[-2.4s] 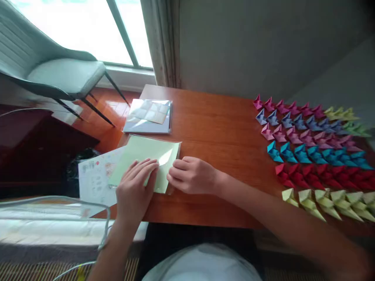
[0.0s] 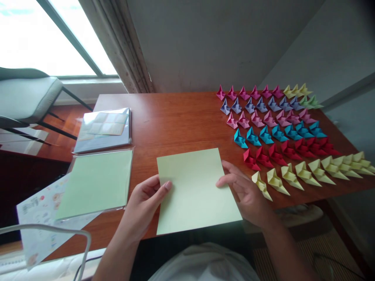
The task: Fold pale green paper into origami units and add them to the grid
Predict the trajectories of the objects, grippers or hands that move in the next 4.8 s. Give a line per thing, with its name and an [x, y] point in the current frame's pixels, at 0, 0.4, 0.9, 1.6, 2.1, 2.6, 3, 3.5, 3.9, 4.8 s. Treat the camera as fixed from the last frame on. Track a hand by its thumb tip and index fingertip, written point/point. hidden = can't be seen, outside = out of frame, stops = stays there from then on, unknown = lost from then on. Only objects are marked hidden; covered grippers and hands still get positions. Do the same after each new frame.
pale green paper sheet: [195, 189] [193, 182] [193, 178] [195, 184] [195, 187] [197, 189] [197, 189] [197, 189] [204, 190] [203, 191]
left hand: [175, 184]/[177, 177] [173, 184]/[177, 176] [180, 180]/[168, 164] [181, 183]/[176, 186] [181, 184]/[177, 188] [180, 186]/[175, 188] [182, 185]/[177, 187] [182, 185]/[177, 188] [175, 185]/[172, 190] [175, 185]/[172, 193]
right hand: [216, 201]/[217, 188] [220, 187]/[220, 189] [218, 180]/[224, 177] [218, 177]/[218, 164] [219, 172]/[218, 174] [222, 175]/[222, 177] [223, 175]/[223, 178] [224, 175]/[223, 178] [228, 177]/[231, 177] [229, 178]/[231, 178]

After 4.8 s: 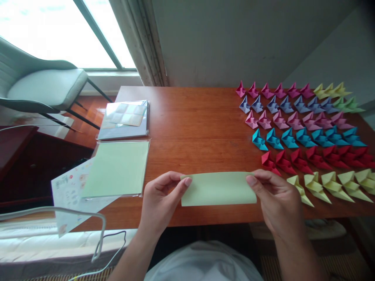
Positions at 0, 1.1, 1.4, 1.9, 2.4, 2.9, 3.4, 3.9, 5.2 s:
pale green paper sheet: [218, 189] [207, 172] [207, 172] [207, 173] [205, 169] [205, 168] [205, 171] [204, 171] [206, 168]
left hand: [191, 179]/[186, 186] [186, 162]/[184, 166] [187, 163]/[190, 157] [197, 167]/[197, 168] [197, 179]/[202, 178] [217, 233]/[208, 179] [209, 232]/[217, 181] [203, 229]/[211, 181] [204, 201]/[206, 181]
right hand: [246, 179]/[247, 178] [227, 163]/[229, 168] [226, 163]/[229, 160] [217, 165]/[220, 166] [219, 178]/[209, 174] [215, 201]/[205, 179] [244, 203]/[231, 181] [231, 203]/[223, 181] [228, 190]/[221, 179]

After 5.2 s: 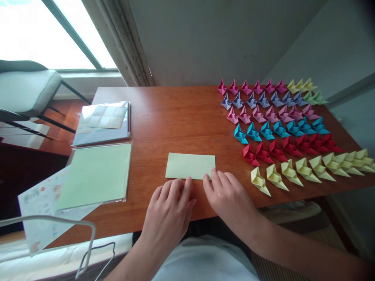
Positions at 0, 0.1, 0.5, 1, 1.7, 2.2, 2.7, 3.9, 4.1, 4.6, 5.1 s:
pale green paper sheet: [190, 166] [190, 166] [191, 166] [190, 167] [207, 182] [207, 194] [207, 196] [205, 182] [207, 191] [208, 194] [209, 194]
left hand: [190, 199]/[191, 179] [190, 199]/[192, 179] [192, 199]/[191, 179] [190, 195]/[191, 176] [195, 189]/[197, 193] [201, 186]/[201, 189] [200, 185]/[202, 192] [199, 178]/[201, 179] [202, 181]/[204, 183] [203, 182]/[205, 184] [204, 184]/[204, 192]
right hand: [213, 185]/[206, 175] [213, 185]/[206, 175] [214, 183]/[208, 174] [216, 178]/[211, 179] [214, 177]/[213, 171] [208, 181]/[208, 179] [208, 181]/[207, 182] [215, 177]/[215, 173] [213, 177]/[213, 167] [211, 176]/[212, 180] [209, 179]/[211, 182]

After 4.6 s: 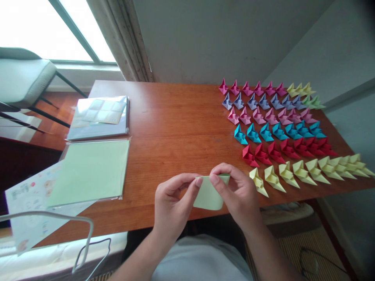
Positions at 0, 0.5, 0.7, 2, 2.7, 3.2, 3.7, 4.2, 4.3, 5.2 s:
pale green paper sheet: [207, 194] [208, 194] [207, 191] [206, 189] [207, 193] [205, 190] [198, 183] [198, 182] [199, 181] [196, 189]
left hand: [203, 181]/[204, 183] [204, 184]/[203, 192] [198, 182]/[199, 190] [195, 180]/[193, 190] [195, 181]/[194, 188] [191, 178]/[191, 183] [185, 175]/[183, 178] [186, 173]/[185, 178] [187, 173]/[186, 178] [189, 169]/[196, 171]
right hand: [211, 175]/[212, 180] [209, 178]/[211, 181] [212, 176]/[211, 172] [216, 169]/[214, 177] [216, 172]/[214, 179] [215, 177]/[214, 184] [210, 179]/[209, 187] [211, 175]/[209, 184] [212, 174]/[209, 183] [207, 174]/[211, 188]

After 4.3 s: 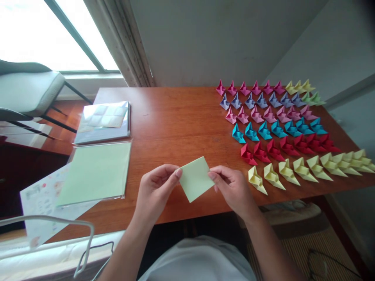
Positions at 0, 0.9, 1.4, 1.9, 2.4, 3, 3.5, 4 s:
pale green paper sheet: [196, 180] [193, 186] [190, 199] [186, 183] [197, 175] stops
left hand: [183, 172]/[183, 176] [186, 168]/[193, 169] [192, 171]/[193, 174] [183, 166]/[186, 169] [184, 178]/[192, 169] [183, 178]/[193, 164] stops
right hand: [208, 172]/[207, 181] [204, 173]/[208, 186] [199, 181]/[204, 194] [183, 199]/[187, 167] [208, 165]/[208, 154] [209, 166]/[212, 153] [205, 167]/[206, 153] [211, 179]/[201, 173]

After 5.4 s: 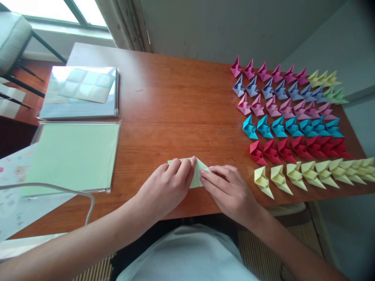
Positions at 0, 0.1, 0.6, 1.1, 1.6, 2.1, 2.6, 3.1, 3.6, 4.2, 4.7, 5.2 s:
left hand: [184, 174]/[195, 159] [185, 173]/[195, 158] [185, 182]/[197, 171] [193, 201]/[198, 172] [193, 207]/[198, 174] [192, 208]/[198, 173] [192, 205]/[198, 174] [190, 203]/[199, 174] [192, 208]/[200, 174] [195, 191]/[199, 177] [190, 177]/[187, 186] [180, 173]/[190, 161]
right hand: [209, 187]/[198, 182] [209, 187]/[198, 182] [210, 186]/[198, 182] [210, 164]/[204, 166] [200, 157]/[205, 161] [200, 158]/[208, 161] [217, 171]/[221, 169] [223, 178]/[231, 175] [217, 175]/[220, 171] [213, 183]/[206, 178] [222, 176]/[229, 154] [215, 162]/[213, 161]

